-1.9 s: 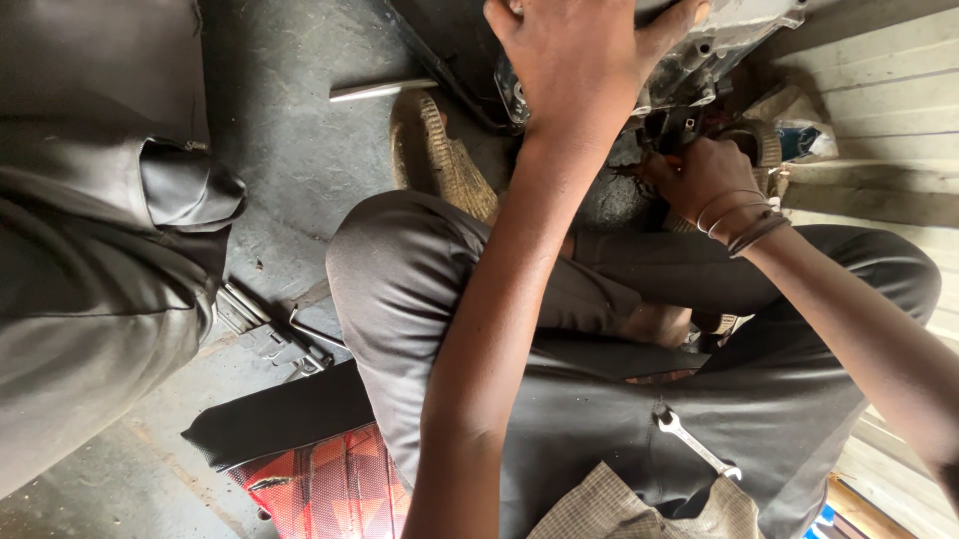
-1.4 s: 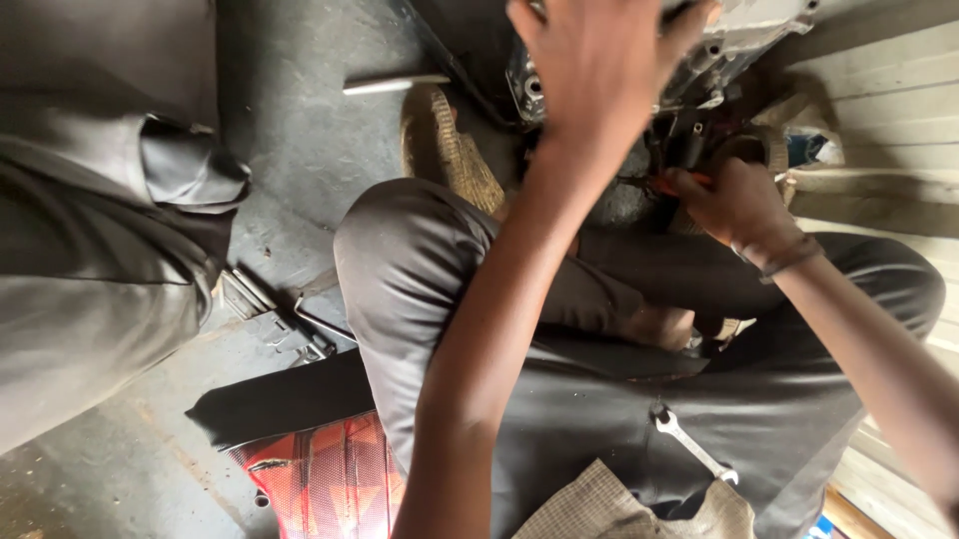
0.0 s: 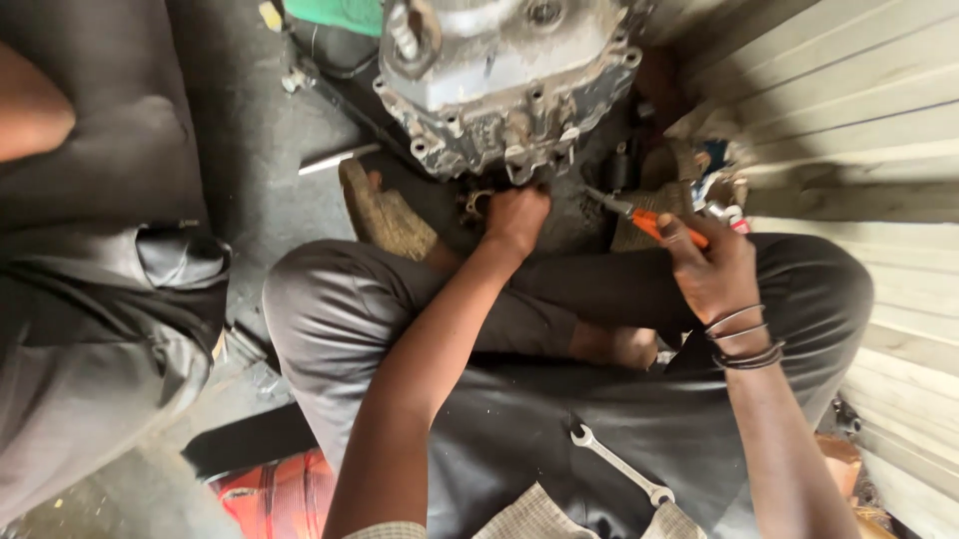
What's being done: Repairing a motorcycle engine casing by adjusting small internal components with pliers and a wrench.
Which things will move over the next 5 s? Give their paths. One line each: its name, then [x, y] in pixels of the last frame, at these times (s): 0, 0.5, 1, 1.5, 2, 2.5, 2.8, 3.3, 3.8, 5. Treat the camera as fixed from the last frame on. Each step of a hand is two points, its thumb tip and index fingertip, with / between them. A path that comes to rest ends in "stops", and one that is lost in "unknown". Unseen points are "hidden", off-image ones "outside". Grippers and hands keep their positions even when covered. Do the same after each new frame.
silver motorcycle engine casing: [506, 52] [506, 52] [506, 52] [492, 52] [519, 74] [586, 146] [588, 176] [600, 177] [583, 176] [587, 160]
orange-handled pliers: [647, 222] [692, 197] outside outside outside [712, 147] [724, 192] [724, 193] [720, 207] [717, 313]
small metal circlip: hidden hidden outside outside outside outside [635, 20] [653, 70] [606, 1] [683, 356]
left hand: [529, 207]/[534, 208] [546, 216]/[550, 213] outside outside outside [621, 4]/outside [645, 66]/[628, 55] [643, 76]/[624, 74] [609, 33]/[596, 30] [675, 364]/[713, 318]
right hand: [665, 220]/[672, 218] [755, 206]/[679, 191] outside outside [628, 8]/outside [691, 175]/[715, 109] [692, 223]/[723, 160] [692, 219]/[736, 168] [697, 212]/[725, 190] [689, 330]/[677, 323]

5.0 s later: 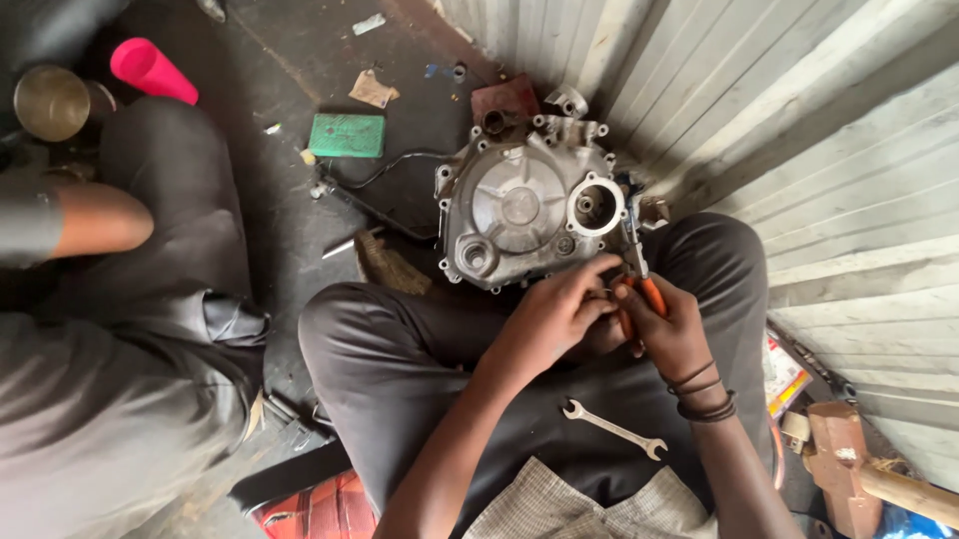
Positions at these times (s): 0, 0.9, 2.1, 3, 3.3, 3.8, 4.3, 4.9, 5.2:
orange-handled pliers: [640, 275] [643, 284] [649, 333] [655, 348] [651, 351] [658, 347] [657, 360] [657, 359] [655, 350]
left hand: [607, 305]/[615, 258] [623, 312]/[623, 271] [603, 289]/[625, 267] [604, 300]/[624, 279] [609, 300]/[630, 282] [609, 307]/[630, 284] [603, 318]/[625, 299] [601, 312]/[624, 292] [603, 309]/[625, 287]
right hand: [623, 291]/[617, 293] [634, 294]/[621, 299] [673, 316]/[641, 355] [681, 326]/[628, 362] [680, 329]/[631, 373] [684, 326]/[642, 361] [679, 342]/[647, 379] [668, 364]/[658, 411] [668, 349]/[676, 398]

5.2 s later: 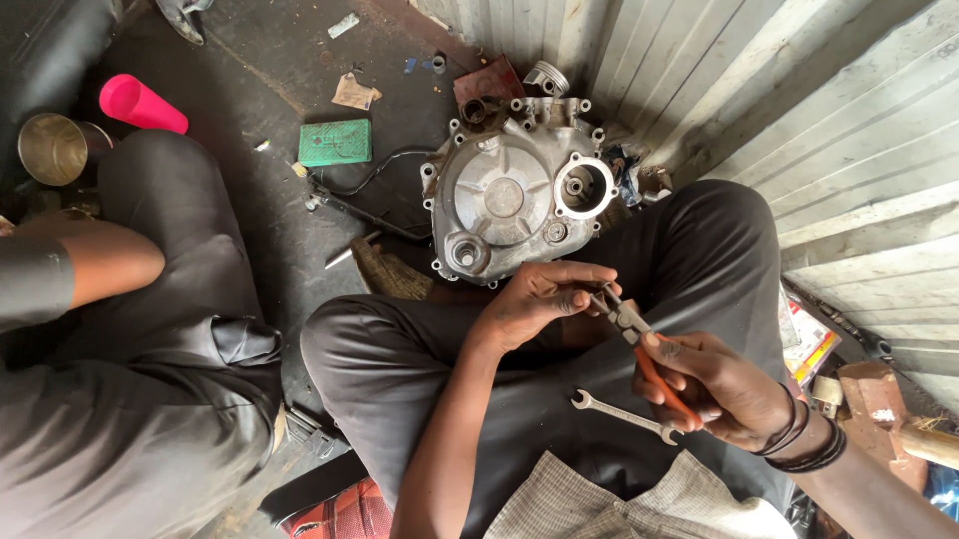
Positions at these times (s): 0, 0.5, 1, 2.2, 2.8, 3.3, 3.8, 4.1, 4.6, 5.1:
orange-handled pliers: [641, 341] [639, 350] [644, 343] [648, 353] [636, 350] [631, 347] [655, 350] [675, 352] [668, 336] [672, 330]
small metal circlip: [602, 290] [601, 298] [599, 294] [610, 301] [603, 299] [596, 297] [611, 299] [615, 293] [621, 282] [625, 273]
left hand: [585, 302]/[608, 276] [585, 307]/[609, 291] [580, 301]/[608, 276] [603, 318]/[625, 289] [597, 314]/[617, 291] [592, 311]/[612, 289] [608, 310]/[628, 282] [643, 326]/[664, 290] [606, 281]/[625, 251] [608, 280]/[625, 248]
right hand: [654, 339]/[666, 390] [653, 343]/[649, 399] [656, 337]/[671, 389] [660, 343]/[682, 392] [646, 353]/[638, 399] [642, 358]/[627, 393] [670, 345]/[664, 394] [690, 342]/[676, 399] [685, 334]/[676, 396] [691, 318]/[705, 374]

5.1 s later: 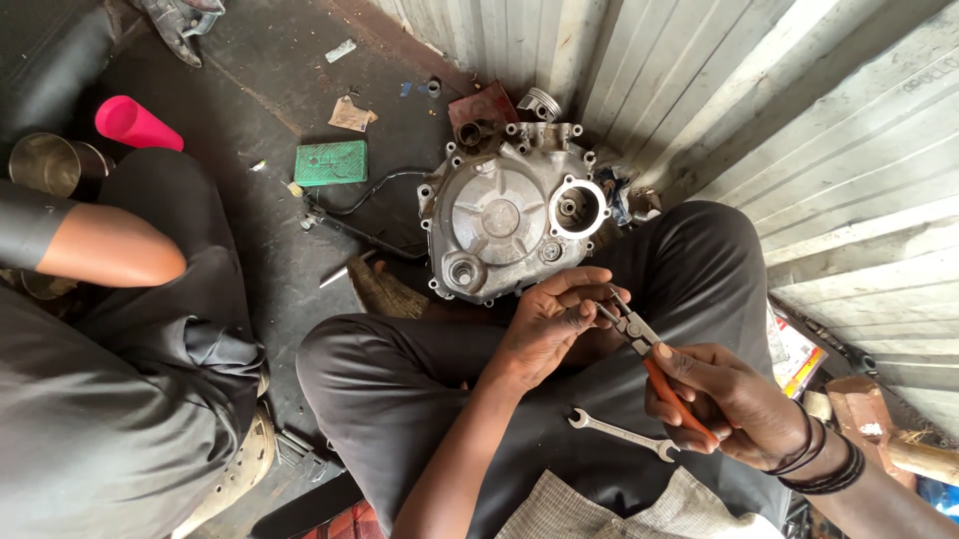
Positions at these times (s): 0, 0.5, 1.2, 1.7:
orange-handled pliers: [652, 353] [646, 352] [639, 337] [635, 325]
small metal circlip: [607, 298] [602, 298] [599, 287] [599, 279]
left hand: [590, 306]/[606, 274] [585, 296]/[608, 284] [580, 290]/[602, 266] [581, 282]/[601, 261]
right hand: [669, 342]/[684, 397] [670, 333]/[685, 392] [660, 318]/[673, 385] [659, 301]/[662, 352]

